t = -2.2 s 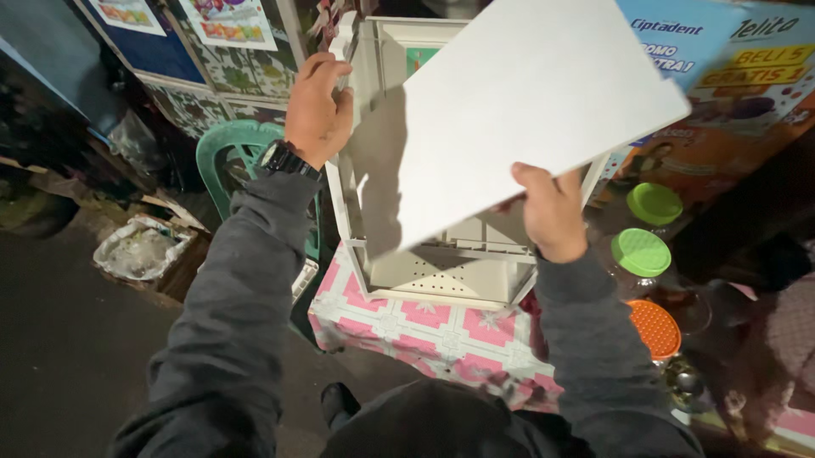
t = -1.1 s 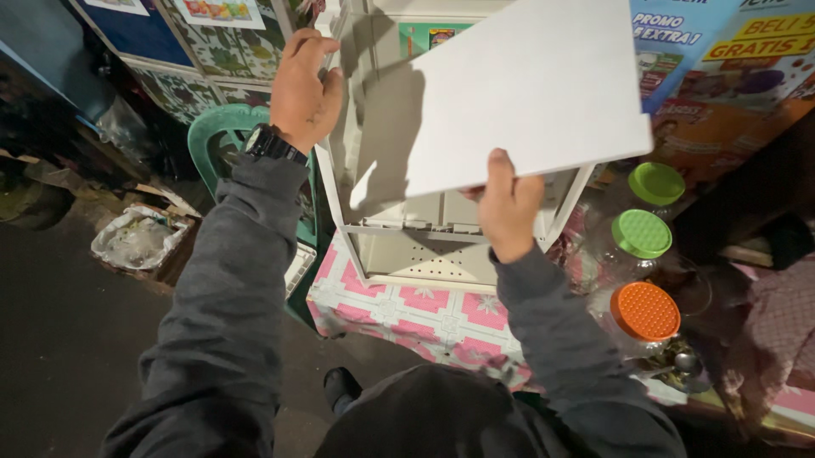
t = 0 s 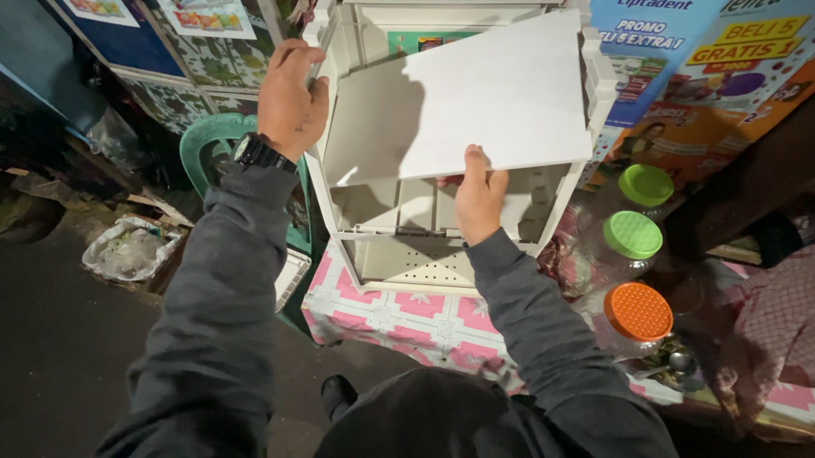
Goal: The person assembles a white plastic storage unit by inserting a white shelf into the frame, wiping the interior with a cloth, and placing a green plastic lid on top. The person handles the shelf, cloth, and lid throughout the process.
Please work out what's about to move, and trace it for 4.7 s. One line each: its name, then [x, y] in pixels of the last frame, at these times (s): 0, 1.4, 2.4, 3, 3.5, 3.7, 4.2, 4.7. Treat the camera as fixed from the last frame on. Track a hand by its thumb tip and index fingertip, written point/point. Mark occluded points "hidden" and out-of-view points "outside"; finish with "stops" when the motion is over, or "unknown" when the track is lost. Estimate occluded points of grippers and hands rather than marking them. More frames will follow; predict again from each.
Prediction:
white plastic shelf panel: [461, 108] [463, 105] [469, 88] [465, 83] stops
white plastic storage unit frame: [439, 191] [439, 191] [439, 191] [439, 191] [439, 191] [439, 191] [439, 191] [437, 164]
left hand: [319, 80]/[319, 54] [395, 235]/[382, 199] [325, 178]/[287, 148] [387, 168]/[380, 127] [375, 168]/[375, 146] [356, 169]/[342, 145] [342, 168]/[306, 121] [336, 167]/[289, 118]
right hand: [473, 147]/[451, 157] [472, 140]/[450, 156] [478, 117]/[457, 126] [481, 120]/[460, 130] [484, 121]/[465, 128] [485, 119]/[467, 125] stops

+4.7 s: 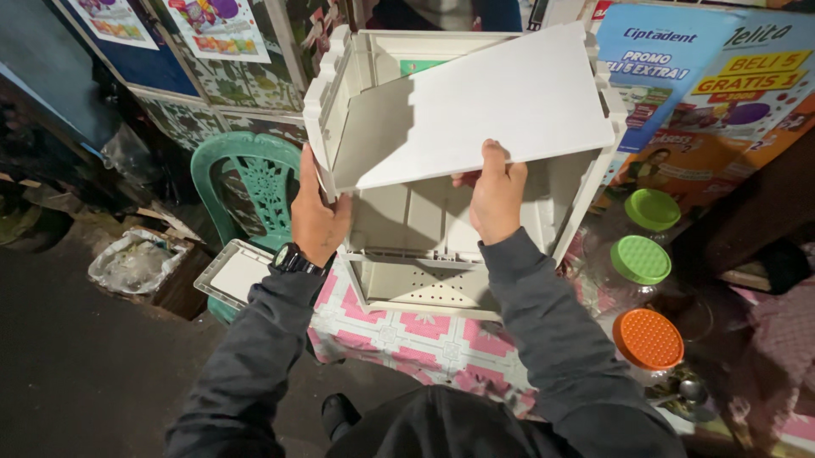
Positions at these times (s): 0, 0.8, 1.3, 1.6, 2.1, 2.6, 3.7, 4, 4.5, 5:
white plastic shelf panel: [471, 117] [469, 115] [472, 119] [473, 119] [476, 125] [477, 130] [461, 147] [456, 146] stops
white plastic storage unit frame: [452, 193] [463, 218] [463, 218] [463, 218] [493, 213] [501, 209] [483, 218] [470, 219] [461, 218] [457, 221]
left hand: [347, 191]/[303, 143] [481, 167]/[511, 113] [469, 164]/[497, 127] [467, 164]/[496, 128] [459, 168]/[494, 133] [464, 175]/[493, 144] [459, 183]/[489, 156] [458, 184]/[488, 156] [460, 179]/[487, 155] [463, 178]/[487, 157]
right hand: [491, 142]/[470, 151] [493, 143]/[473, 144] [576, 160]/[658, 130] [594, 156]/[635, 91] [611, 148]/[651, 91] [608, 146]/[652, 92] [595, 151]/[637, 97] [596, 152]/[637, 99] [603, 155]/[637, 99] [605, 156]/[637, 101]

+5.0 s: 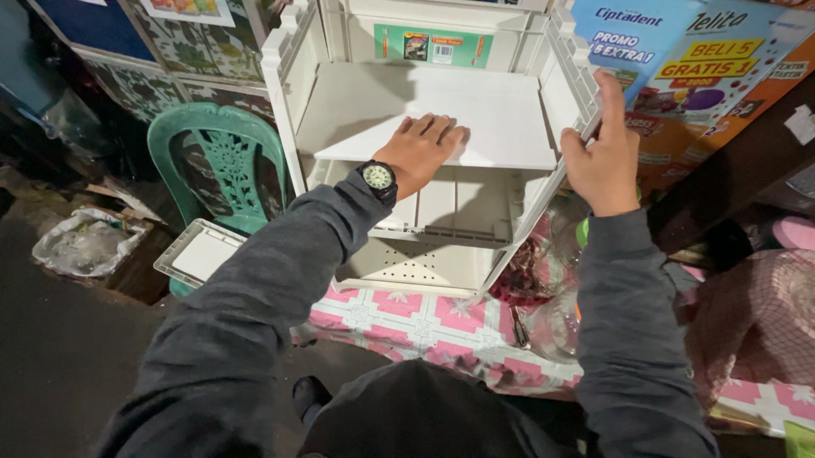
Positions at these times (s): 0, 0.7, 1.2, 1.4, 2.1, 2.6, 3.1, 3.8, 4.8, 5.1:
white plastic storage unit frame: [427, 188] [429, 185] [431, 188] [439, 191] [427, 186] [415, 195] [412, 193] [412, 193] [414, 202] [414, 202]
left hand: [434, 151]/[458, 130] [434, 151]/[456, 129] [435, 160]/[453, 137] [436, 164]/[457, 136] [264, 81]/[236, 49] [289, 73]/[287, 48] [236, 59]/[263, 50] outside [305, 58]/[315, 51] outside
right hand: [571, 129]/[601, 73] [572, 131]/[603, 70] [568, 132]/[600, 74] [559, 132]/[610, 70] [460, 219]/[455, 208] [430, 163]/[419, 161] [432, 166]/[413, 170] [597, 140]/[633, 144] [547, 129]/[564, 117] [553, 144]/[562, 142]

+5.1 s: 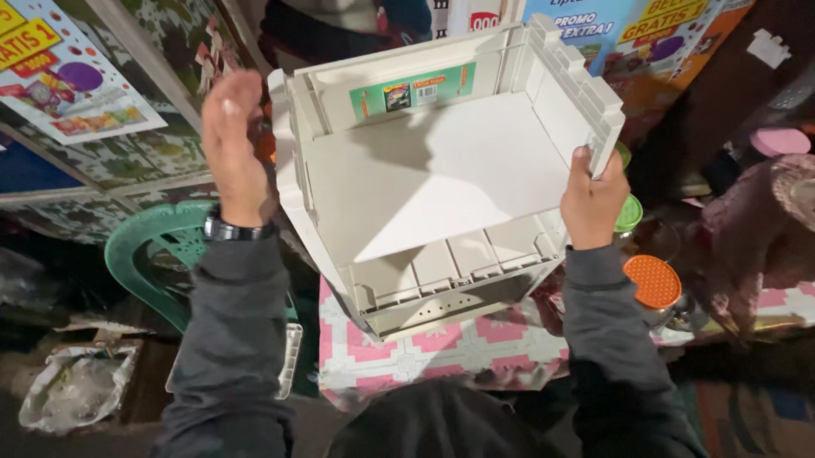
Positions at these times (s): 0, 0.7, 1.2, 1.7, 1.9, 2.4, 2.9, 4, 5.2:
white plastic storage unit frame: [446, 242] [447, 236] [447, 236] [447, 236] [447, 236] [447, 236] [441, 215] [459, 223] [456, 235]
left hand: [232, 106]/[249, 83] [379, 154]/[356, 125] [371, 147]/[345, 123] [387, 167]/[361, 130] [385, 177]/[361, 138] [496, 227]/[489, 167] [537, 201]/[550, 172] [516, 202]/[512, 141] [261, 190]/[279, 146]
right hand: [582, 151]/[587, 145] [491, 235]/[507, 199] [526, 233]/[535, 216] [546, 207]/[550, 199] [543, 208]/[542, 208] [579, 181]/[593, 153] [580, 185]/[582, 157] [600, 181]/[612, 135] [627, 146]/[592, 126]

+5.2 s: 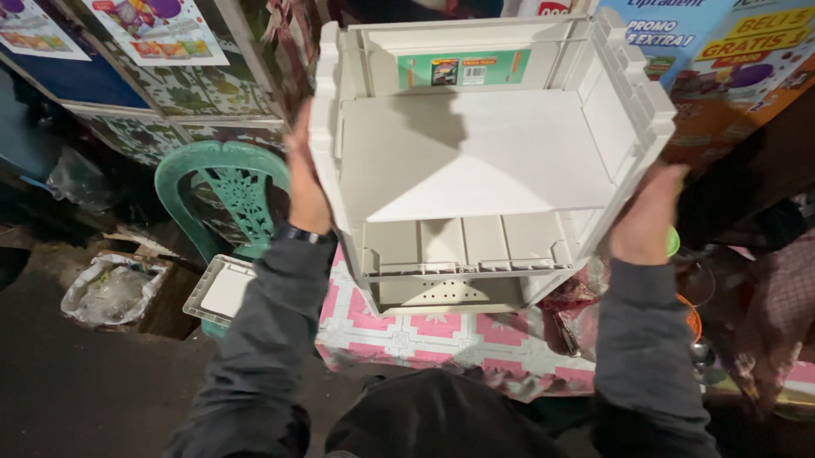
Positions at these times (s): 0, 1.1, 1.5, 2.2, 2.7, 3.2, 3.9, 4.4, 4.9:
white plastic storage unit frame: [465, 221] [457, 220] [462, 221] [457, 215] [455, 216] stops
left hand: [284, 137]/[312, 99] [351, 120]/[339, 135] [369, 135]/[339, 122] [374, 60]/[367, 29] [381, 56]/[374, 27] [380, 55]/[376, 31] [398, 62]/[382, 31] [401, 46]/[382, 32] [396, 47]/[380, 30]
right hand: [666, 167]/[636, 141] [639, 108]/[653, 86] [638, 107]/[652, 84] [645, 104]/[661, 90] [645, 103]/[660, 83] [638, 105]/[656, 83] [647, 101]/[660, 79] [653, 103]/[667, 83] [648, 105]/[659, 86]

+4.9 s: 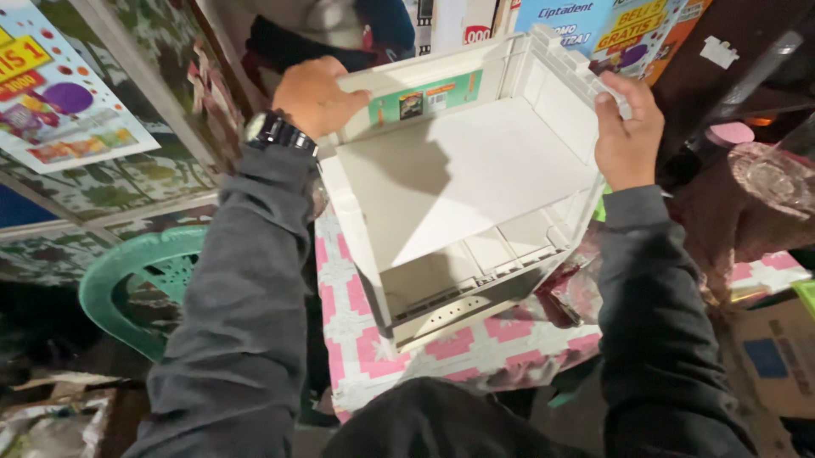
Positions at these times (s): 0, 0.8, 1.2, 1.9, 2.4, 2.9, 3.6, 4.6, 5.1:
white plastic storage unit frame: [465, 235] [484, 234] [492, 233] [491, 234] [495, 231] [506, 230] [482, 231] [495, 232] [495, 232]
left hand: [365, 95]/[342, 82] [384, 173]/[372, 168] [382, 156]/[359, 187] [362, 162]/[347, 189] [360, 162]/[345, 186] [351, 167]/[336, 187] [322, 184]/[325, 174] [482, 393]/[456, 365] [491, 339]/[478, 321]
right hand: [602, 98]/[605, 81] [668, 93]/[608, 88] [646, 96]/[608, 87] [599, 103]/[596, 89] [605, 101]/[605, 86] [655, 187]/[636, 181] [587, 319]/[578, 314] [587, 372]/[585, 364] [550, 267]/[557, 238]

